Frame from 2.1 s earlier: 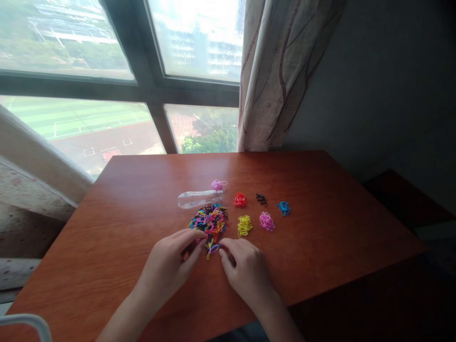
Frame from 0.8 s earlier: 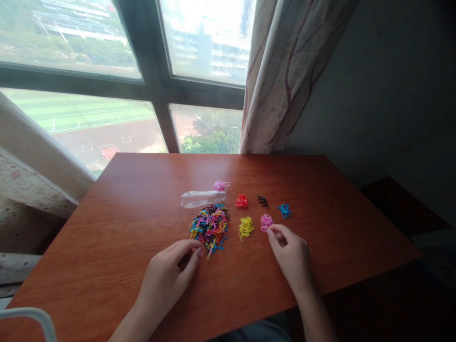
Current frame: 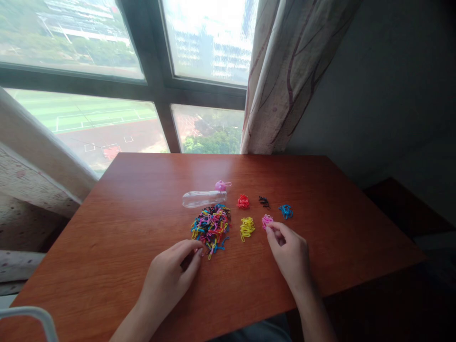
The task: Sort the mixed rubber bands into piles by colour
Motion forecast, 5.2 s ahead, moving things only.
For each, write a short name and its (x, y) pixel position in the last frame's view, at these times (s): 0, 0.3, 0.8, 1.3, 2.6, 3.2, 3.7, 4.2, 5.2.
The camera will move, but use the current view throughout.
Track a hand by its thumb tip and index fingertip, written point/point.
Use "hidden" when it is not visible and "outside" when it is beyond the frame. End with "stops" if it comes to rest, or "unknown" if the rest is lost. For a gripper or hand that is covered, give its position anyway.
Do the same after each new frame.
blue paper clip: (222, 248) (222, 248) (220, 248) (224, 249) (287, 215) hidden hidden hidden hidden
blue paper clip: hidden hidden hidden hidden (230, 253) (227, 252) (221, 247) (221, 246) hidden
pink paper clip: hidden hidden hidden hidden hidden (198, 251) (200, 254) (200, 251) (270, 218)
left hand: (199, 252)/(204, 252) (200, 253)/(204, 252) (201, 254)/(205, 253) (200, 254)/(205, 253) (200, 254)/(206, 253) (190, 251)/(193, 249) (194, 255)/(199, 253) (194, 254)/(198, 254) (265, 217)/(268, 216)
right hand: (270, 229)/(266, 230) (233, 249)/(228, 251) (229, 250)/(225, 256) (234, 253)/(230, 259) (290, 216)/(289, 216) (237, 255)/(233, 259) (228, 250)/(222, 249) (229, 252)/(222, 251) (233, 254)/(230, 260)

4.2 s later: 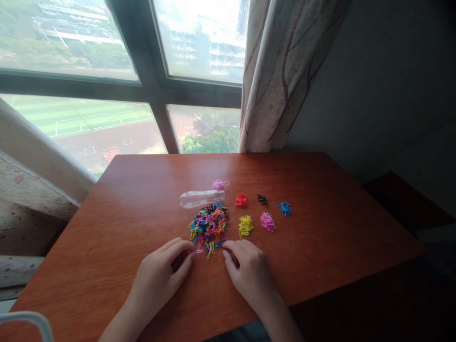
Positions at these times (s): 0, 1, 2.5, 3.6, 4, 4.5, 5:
blue paper clip: (220, 245) hidden (219, 246) (287, 210) hidden hidden hidden
pink paper clip: (199, 251) (268, 215) hidden hidden hidden hidden hidden
left hand: (193, 254)/(197, 254) (264, 215)/(267, 214) (201, 255)/(205, 256) stops
right hand: (228, 251)/(221, 250) (232, 253)/(229, 259) (227, 249)/(223, 252) (291, 209)/(291, 211) (270, 225)/(268, 226) (231, 251)/(226, 256) (232, 252)/(228, 258)

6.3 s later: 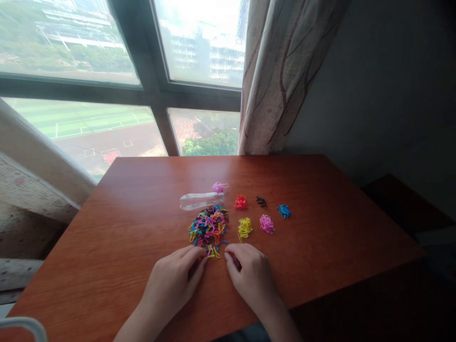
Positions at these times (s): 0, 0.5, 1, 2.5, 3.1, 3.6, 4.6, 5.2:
yellow paper clip: (210, 255) (235, 234) (243, 224) hidden hidden hidden hidden hidden
blue paper clip: (224, 242) hidden hidden (286, 216) (293, 209) (295, 208) (293, 212) (290, 208)
left hand: (202, 259)/(204, 261) (225, 236)/(227, 238) (239, 222)/(237, 226) (204, 261)/(208, 263) stops
right hand: (231, 255)/(227, 261) (232, 255)/(228, 261) (233, 253)/(229, 259) (290, 215)/(289, 217) (290, 216)/(289, 217) (296, 213)/(296, 214) (295, 214)/(294, 212) (293, 209)/(292, 210)

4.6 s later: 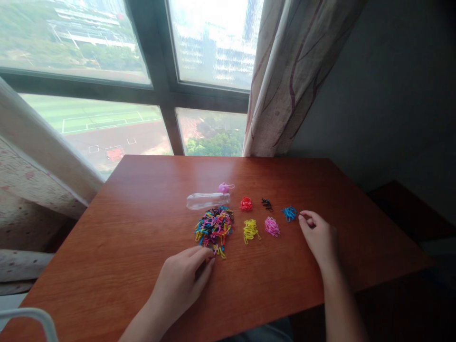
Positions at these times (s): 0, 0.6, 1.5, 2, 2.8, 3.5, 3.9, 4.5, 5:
yellow paper clip: (222, 254) (222, 254) (222, 254) (222, 254) (222, 249) (221, 246) (220, 246) (220, 245) (257, 229)
left hand: (208, 260)/(212, 264) (209, 260)/(213, 263) (209, 260)/(213, 263) (208, 259)/(211, 260) (217, 257)/(217, 262) (215, 252)/(217, 253) (218, 253)/(217, 257) (212, 249)/(212, 251) (249, 228)/(247, 233)
right hand: (300, 217)/(299, 216) (297, 212)/(296, 214) (294, 219)/(292, 221) (241, 255)/(236, 259) (242, 256)/(236, 259) (242, 255)/(236, 259) (242, 256)/(237, 260) (242, 257)/(237, 261) (245, 258)/(241, 264)

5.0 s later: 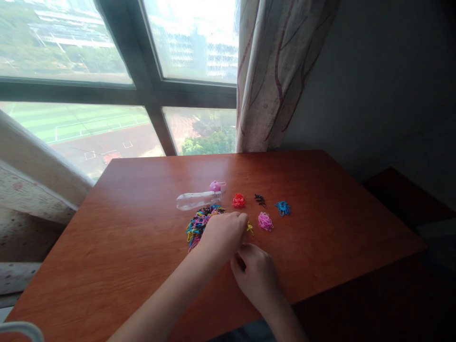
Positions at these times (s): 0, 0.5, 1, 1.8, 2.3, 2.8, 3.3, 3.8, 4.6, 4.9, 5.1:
black paper clip: hidden hidden hidden hidden hidden (212, 253) (260, 198) hidden hidden hidden hidden
left hand: (242, 225)/(240, 230) (213, 232)/(216, 234) (191, 263)/(196, 262) (188, 260)/(195, 253) (192, 261)/(197, 259) (199, 260)/(206, 257) (197, 262)/(205, 258) (197, 262)/(205, 260) (198, 253)/(201, 253) (197, 255)/(199, 255) (198, 254)/(199, 257)
right hand: (239, 255)/(235, 262) (235, 254)/(230, 259) (233, 250)/(226, 250) (226, 251)/(217, 252) (224, 253)/(216, 253) (220, 257)/(214, 258) (265, 200)/(262, 199) (257, 215)/(253, 215) (229, 253)/(223, 256) stops

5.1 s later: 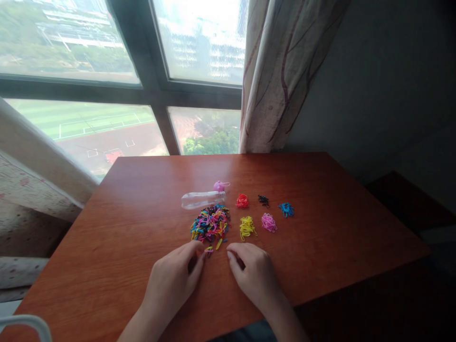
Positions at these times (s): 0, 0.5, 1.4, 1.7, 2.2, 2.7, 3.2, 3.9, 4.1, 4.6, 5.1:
pink paper clip: (209, 250) (208, 247) (208, 241) (215, 238) (266, 216) hidden hidden hidden hidden hidden hidden
yellow paper clip: (209, 248) (209, 248) (209, 248) (209, 248) (209, 248) (209, 248) (209, 248) (204, 256) (208, 256) (210, 253) (216, 254)
left hand: (202, 253)/(202, 256) (201, 255)/(204, 253) (200, 250)/(202, 249) (206, 244)/(208, 245) (260, 216)/(260, 219) (248, 218)/(249, 219) (198, 254)/(203, 252) (200, 255)/(205, 255) (201, 255)/(204, 256) (204, 260)/(206, 259) (208, 262)/(209, 261)
right hand: (234, 253)/(227, 255) (233, 253)/(227, 255) (233, 253)/(227, 254) (233, 253)/(227, 256) (236, 254)/(234, 262) (233, 252)/(231, 259) (231, 255)/(225, 256) (219, 256)/(216, 262) (223, 257)/(220, 263) (225, 256)/(221, 263) (230, 260)/(228, 267)

